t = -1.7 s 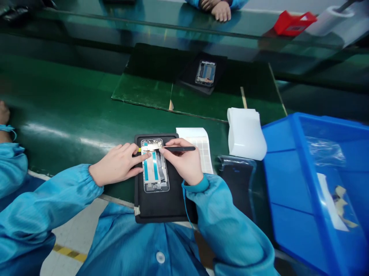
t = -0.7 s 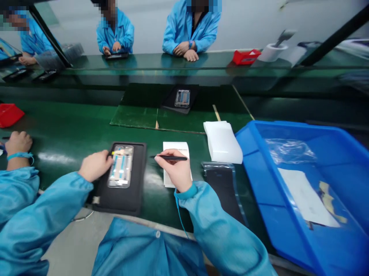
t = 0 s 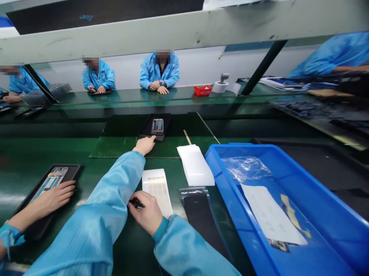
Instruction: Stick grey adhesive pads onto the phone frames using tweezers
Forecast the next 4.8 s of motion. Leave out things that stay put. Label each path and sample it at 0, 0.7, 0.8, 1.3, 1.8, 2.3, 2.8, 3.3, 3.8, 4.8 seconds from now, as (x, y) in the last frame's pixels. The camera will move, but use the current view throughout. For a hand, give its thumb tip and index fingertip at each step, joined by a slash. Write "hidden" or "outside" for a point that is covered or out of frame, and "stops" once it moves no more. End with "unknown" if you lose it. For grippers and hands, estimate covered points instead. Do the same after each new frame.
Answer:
black tweezers: (136, 203) (142, 199) (154, 191) (164, 200) (165, 205) (166, 206) (167, 205) (169, 204) (166, 205) (171, 200)
black tray with phone frame: (156, 126) (118, 142) (112, 146) (114, 208) stops
left hand: (154, 144)/(154, 138) (102, 150)/(94, 144) (90, 151)/(87, 146) (109, 174)/(113, 169) (145, 204)/(149, 201) (144, 204)/(147, 203) (143, 204)/(147, 203) (148, 204)/(150, 204) (146, 203)/(147, 207) (93, 210)/(93, 208)
right hand: (131, 204)/(129, 202) (133, 198)/(134, 195) (141, 190)/(145, 186) (153, 203)/(157, 198) (152, 208)/(156, 204) (154, 209)/(158, 205) (155, 207)/(160, 203) (157, 206)/(163, 204) (154, 208)/(160, 204) (158, 202)/(165, 200)

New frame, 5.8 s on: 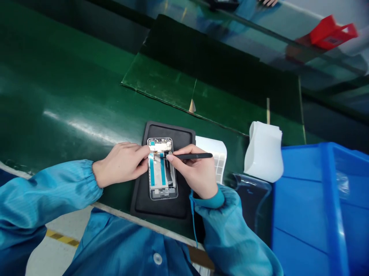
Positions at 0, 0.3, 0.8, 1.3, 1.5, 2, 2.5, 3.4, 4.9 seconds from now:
black tweezers: (188, 156) (190, 156) (186, 158) (186, 158) (185, 158) (185, 158) (184, 159) (188, 155) (233, 173)
white sheet of grey adhesive pads: (212, 159) (212, 159) (212, 159) (212, 159) (212, 159) (212, 159) (212, 159) (212, 159) (212, 170)
left hand: (146, 158)/(143, 158) (150, 163)/(145, 156) (146, 164)/(146, 157) (148, 164)/(145, 158) (148, 164)/(146, 158) (148, 164)/(145, 158) (149, 167)/(152, 157) (146, 169)/(151, 158) (199, 137)/(195, 140)
right hand: (167, 155)/(174, 155) (169, 154)/(176, 154) (166, 156)/(172, 157) (165, 156)/(171, 157) (164, 156)/(171, 157) (165, 156)/(170, 157) (164, 157)/(170, 157) (169, 152)/(174, 152) (224, 166)/(215, 177)

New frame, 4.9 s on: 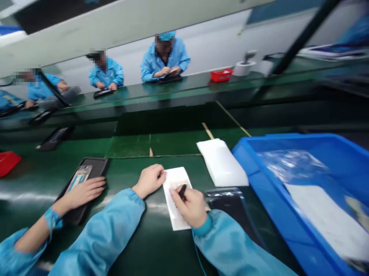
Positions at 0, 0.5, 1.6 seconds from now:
black tweezers: (182, 192) (180, 201) (176, 181)
left hand: (164, 173)/(162, 176) (163, 174)/(161, 178) (163, 172)/(168, 168)
right hand: (171, 189)/(176, 201) (171, 192)/(178, 207) (176, 181)/(172, 174)

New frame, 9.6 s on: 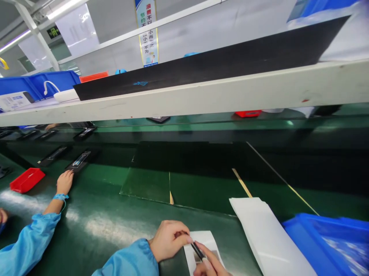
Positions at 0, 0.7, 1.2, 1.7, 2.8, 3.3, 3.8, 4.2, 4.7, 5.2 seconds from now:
black tweezers: hidden (203, 264) (200, 263) (196, 258) outside outside outside outside stops
black tray with phone frame: hidden hidden (197, 130) (197, 130) (148, 244) outside (149, 268) stops
white sheet of grey adhesive pads: (205, 255) (205, 255) (205, 255) (205, 255) (205, 255) (205, 255) (196, 271) (196, 270) stops
left hand: (193, 238)/(191, 240) (189, 238)/(185, 245) (188, 235)/(181, 247) (183, 190)/(180, 189) (147, 198)/(148, 195) (187, 237)/(185, 229) outside/(208, 264) outside/(207, 264) stops

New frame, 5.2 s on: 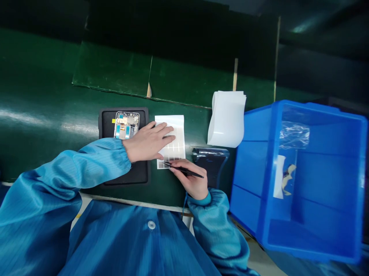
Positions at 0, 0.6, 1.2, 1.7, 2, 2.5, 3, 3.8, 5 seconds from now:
black tweezers: (184, 170) (185, 170) (186, 169) (194, 171) (188, 173) (183, 171) (187, 167) (170, 151) (158, 141)
black tray with phone frame: (123, 146) (123, 146) (123, 146) (123, 146) (123, 146) (123, 146) (123, 146) (129, 152) (139, 155)
small grey adhesive pad: hidden hidden (165, 164) (165, 165) (162, 168) (158, 166) (160, 160) (143, 151) (134, 144)
left hand: (161, 155)/(174, 137) (161, 155)/(174, 137) (163, 156)/(174, 137) (166, 155)/(170, 150) (159, 167)/(159, 167) (155, 162)/(155, 164) (153, 158)/(159, 156) (131, 175)/(133, 168) (127, 147)/(131, 142)
right hand: (172, 169)/(172, 166) (172, 168)/(172, 165) (172, 166)/(173, 165) (179, 169)/(183, 167) (173, 171)/(176, 169) (167, 170)/(171, 167) (170, 164)/(175, 162) (154, 149)/(159, 149) (143, 142)/(146, 141)

